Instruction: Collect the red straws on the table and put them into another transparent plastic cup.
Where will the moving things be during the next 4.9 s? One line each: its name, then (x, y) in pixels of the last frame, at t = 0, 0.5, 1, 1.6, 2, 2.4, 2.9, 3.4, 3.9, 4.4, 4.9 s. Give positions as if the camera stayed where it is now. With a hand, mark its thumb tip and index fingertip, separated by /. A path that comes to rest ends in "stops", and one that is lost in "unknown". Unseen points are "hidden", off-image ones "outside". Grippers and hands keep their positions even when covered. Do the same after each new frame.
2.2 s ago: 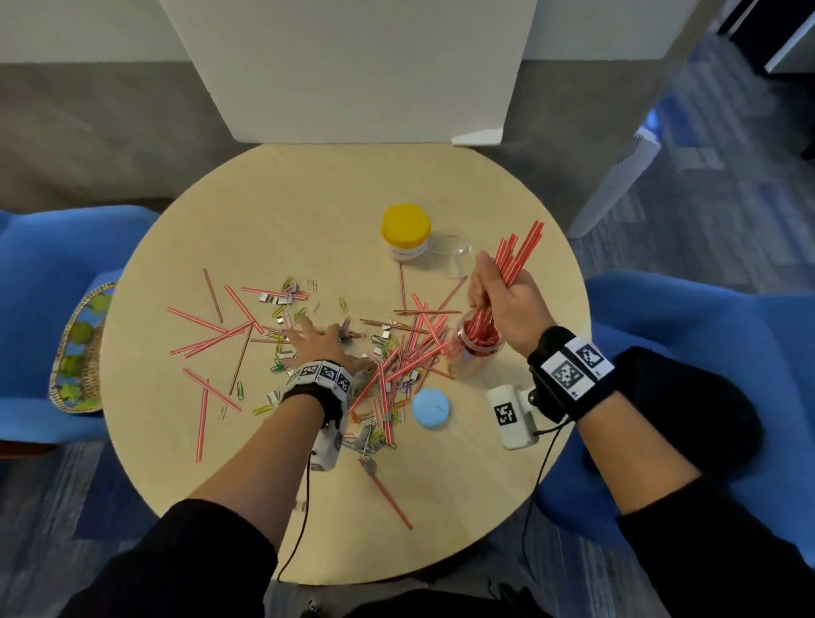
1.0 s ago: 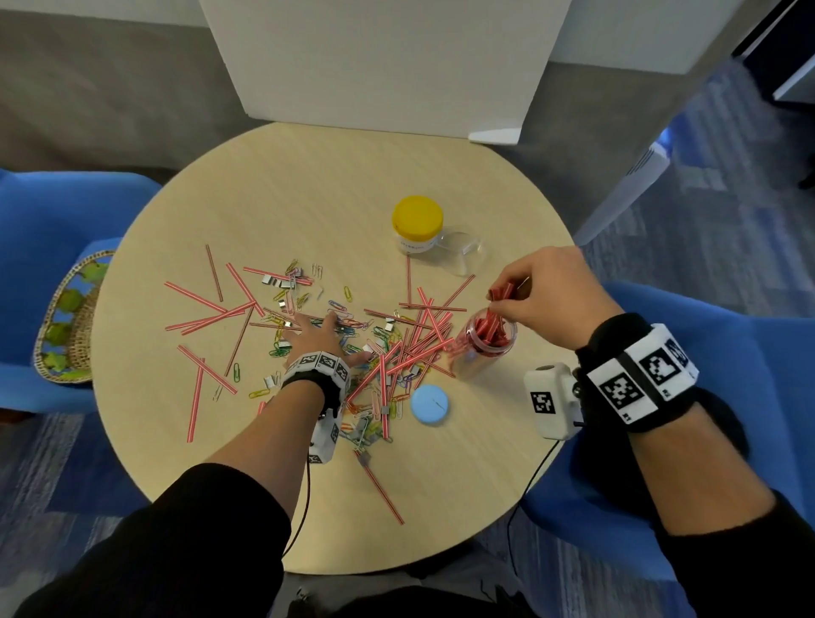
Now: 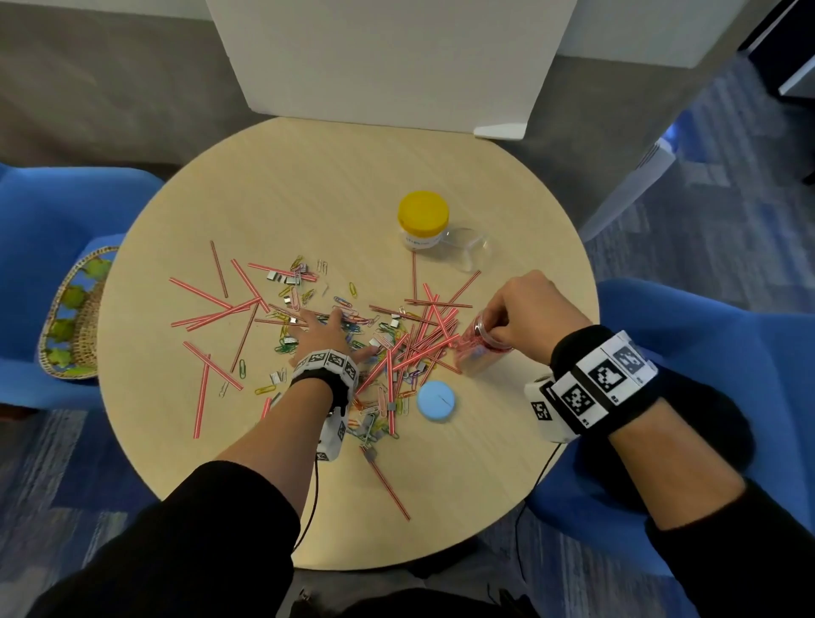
bunch of red straws: hidden hidden hidden (353, 283) (384, 271) (390, 281) (388, 275) (400, 268) (359, 235) (383, 268) (403, 281)
bunch of red straws: (418, 347) (418, 347) (418, 347) (415, 318) (405, 317) (409, 347) (417, 348) (406, 347) (407, 344) (408, 327) (419, 319)
left hand: (377, 349)/(338, 318) (409, 322)/(381, 299) (416, 329)/(423, 328) (349, 286)/(358, 287) (407, 284)/(387, 279) (425, 285)/(414, 281) (406, 288)/(405, 279) (401, 279)/(397, 280) (357, 246)/(367, 251) (410, 266)/(394, 294) (418, 297)/(421, 280)
right hand: (488, 327)/(480, 324) (489, 310)/(484, 309) (430, 399)/(426, 394) (420, 328)/(435, 314) (410, 331)/(429, 308) (403, 340)/(403, 347) (420, 340)/(408, 342) (413, 326)/(409, 355) (410, 339)/(402, 343) (414, 299)/(416, 326) (409, 306)/(416, 328)

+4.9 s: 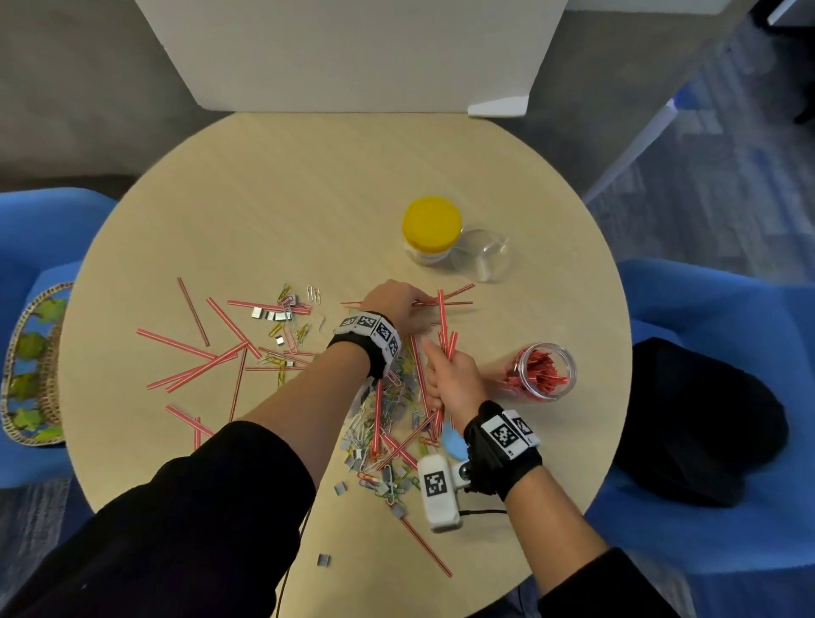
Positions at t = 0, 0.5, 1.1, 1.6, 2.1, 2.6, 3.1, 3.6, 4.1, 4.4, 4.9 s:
bunch of red straws: (410, 303) (412, 289) (333, 240) (338, 359) (344, 381) (322, 402) (388, 431) (360, 416) (336, 419) (307, 437) (228, 491)
bunch of red straws: (443, 366) (453, 361) (437, 362) (423, 342) (413, 352) (428, 335) (461, 428) (424, 451) (414, 442) (426, 438) (416, 496)
left hand: (430, 321)/(430, 298) (420, 289)/(417, 287) (333, 245)/(342, 263) (346, 366)/(347, 366) (354, 382)/(349, 393) (326, 383)/(343, 396) (407, 454)/(402, 435) (370, 410)/(366, 413) (341, 426)/(358, 432) (321, 419)/(324, 469) (255, 470)/(263, 501)
right hand: (425, 340)/(438, 369) (436, 333)/(441, 361) (419, 364)/(432, 365) (419, 374)/(425, 372) (412, 366)/(423, 371) (419, 333)/(417, 342) (427, 402)/(452, 428) (429, 458)/(428, 457) (422, 461)/(430, 456) (422, 447)/(433, 456) (394, 507)/(429, 526)

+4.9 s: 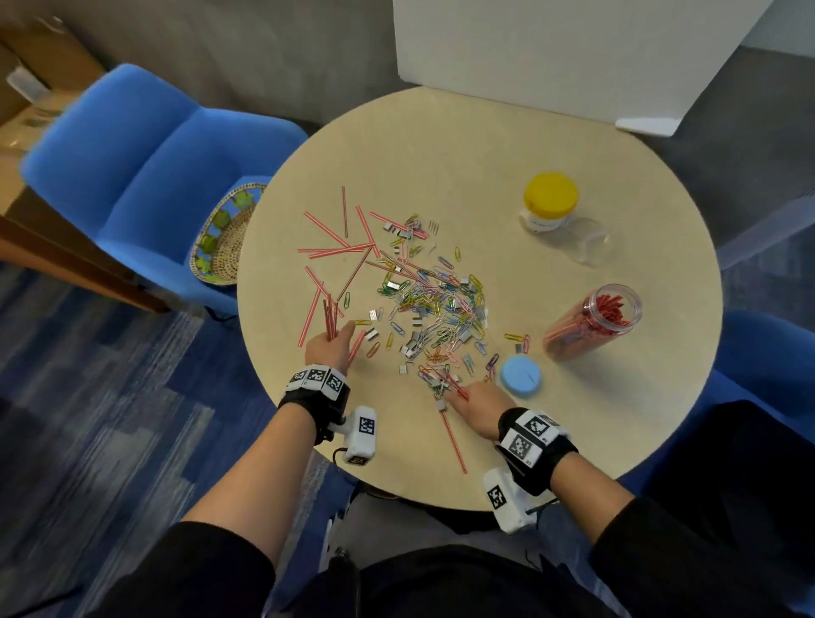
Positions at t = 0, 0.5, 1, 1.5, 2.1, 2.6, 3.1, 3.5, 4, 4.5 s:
bunch of red straws: (331, 325) (328, 345) (345, 331) (289, 288) (296, 300) (308, 299) (328, 270) (335, 230) (454, 170) (629, 193)
bunch of red straws: (461, 392) (439, 394) (452, 372) (453, 288) (405, 256) (395, 259) (414, 247) (449, 220) (620, 170) outside
left hand: (353, 320)/(349, 345) (354, 360)/(344, 362) (350, 340)/(344, 345) (291, 284)/(291, 307) (315, 310)/(304, 315) (306, 305)/(305, 317) (324, 288)/(326, 272) (344, 229)/(348, 239) (491, 137)/(458, 169) (663, 159)/(644, 207)
right hand: (441, 392)/(464, 418) (443, 413)/(453, 414) (446, 391)/(458, 388) (451, 302)/(450, 315) (407, 274)/(417, 272) (404, 279)/(409, 267) (408, 251)/(422, 263) (434, 215)/(428, 225) (616, 119)/(608, 163) outside

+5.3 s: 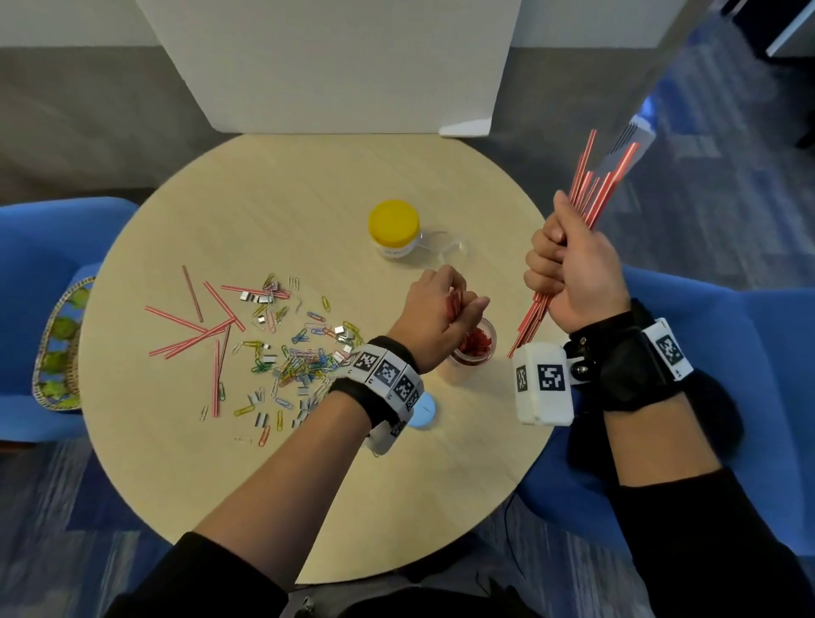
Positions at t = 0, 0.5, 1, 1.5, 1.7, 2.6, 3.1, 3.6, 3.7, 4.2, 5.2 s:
bunch of red straws: (458, 310) (469, 338) (465, 345) hidden hidden hidden hidden hidden hidden hidden hidden
bunch of red straws: (569, 246) (585, 241) (514, 283) (485, 320) (492, 327) (476, 333) (471, 341) (461, 346) (461, 342) (451, 353) (435, 340)
left hand: (486, 295)/(465, 304) (491, 339)/(474, 335) (430, 318)/(420, 325) (388, 403)/(359, 348) (386, 409)/(360, 350) (379, 401)/(355, 348) (367, 395)/(355, 345) (378, 409)/(358, 347) (378, 409)/(357, 347) (375, 405)/(355, 345) (228, 353)/(222, 358)
right hand: (559, 196)/(561, 239) (580, 191)/(570, 243) (505, 257)/(492, 303) (466, 306)/(480, 306) (475, 313)/(487, 312) (458, 326)/(469, 318) (461, 344)/(467, 326) (470, 343)/(463, 339) (466, 337)/(464, 325) (468, 333)/(459, 330) (245, 284)/(236, 282)

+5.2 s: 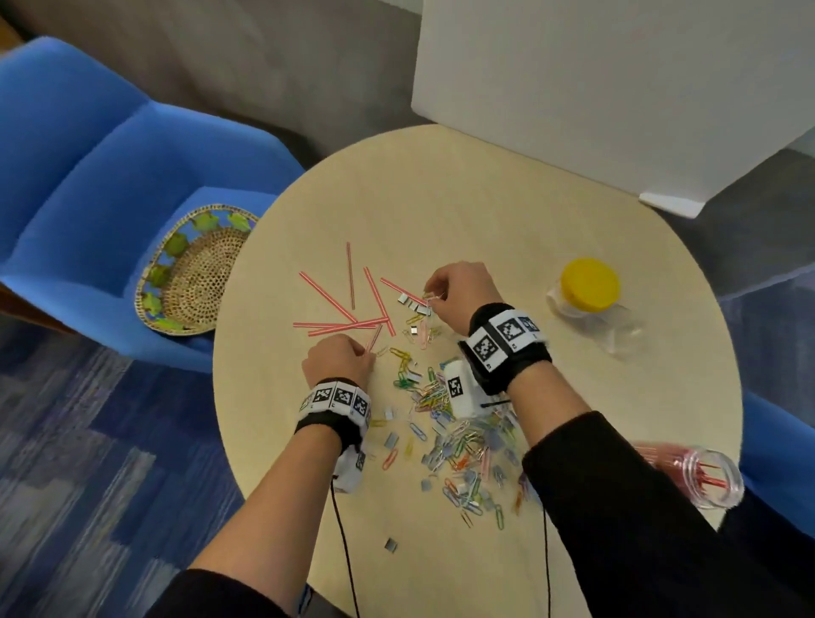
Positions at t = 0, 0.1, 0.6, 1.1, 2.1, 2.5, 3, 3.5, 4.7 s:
small bunch of red straws: (346, 327) (346, 327) (340, 325) (337, 323) (335, 323) (335, 321) (322, 321) (312, 324) (314, 324)
small bunch of red straws: (409, 294) (409, 294) (406, 292) (409, 295) (388, 285) (389, 286) (374, 262) (347, 269) (399, 266)
left hand: (371, 354)/(361, 356) (369, 350)/(363, 356) (355, 334)/(356, 330) (359, 336)/(353, 333) (348, 331)/(354, 327) (345, 336)/(353, 327) (325, 324)/(317, 306) (323, 322)/(321, 319) (321, 323)/(325, 318)
right hand: (436, 300)/(425, 293) (424, 300)/(411, 286) (399, 296)/(410, 285) (416, 301)/(417, 293) (382, 302)/(386, 303) (384, 301)/(389, 302) (345, 276)/(363, 277) (323, 296)/(345, 287) (389, 268)/(390, 278)

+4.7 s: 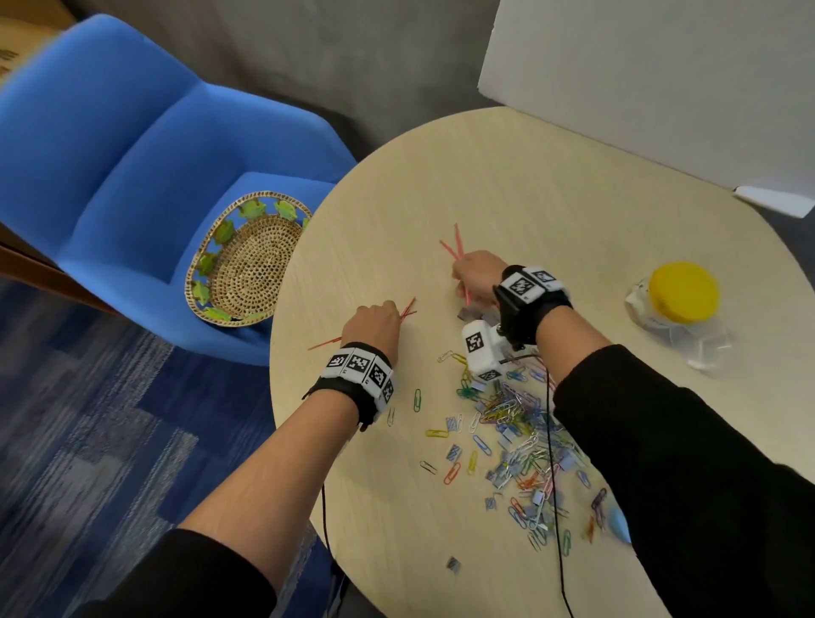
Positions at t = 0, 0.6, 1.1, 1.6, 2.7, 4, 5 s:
small bunch of red straws: (376, 327) (384, 335) (379, 347) (386, 344) (756, 352) outside outside
small bunch of red straws: (462, 265) (587, 296) (575, 318) (538, 337) outside outside outside
left hand: (381, 326)/(385, 320) (392, 336)/(390, 336) (412, 353)/(388, 344) (395, 337)/(385, 340) (801, 297)/(765, 343) outside outside
right hand: (456, 269)/(455, 280) (573, 291)/(573, 292) (558, 316)/(558, 316) (525, 315)/(521, 329) outside outside outside

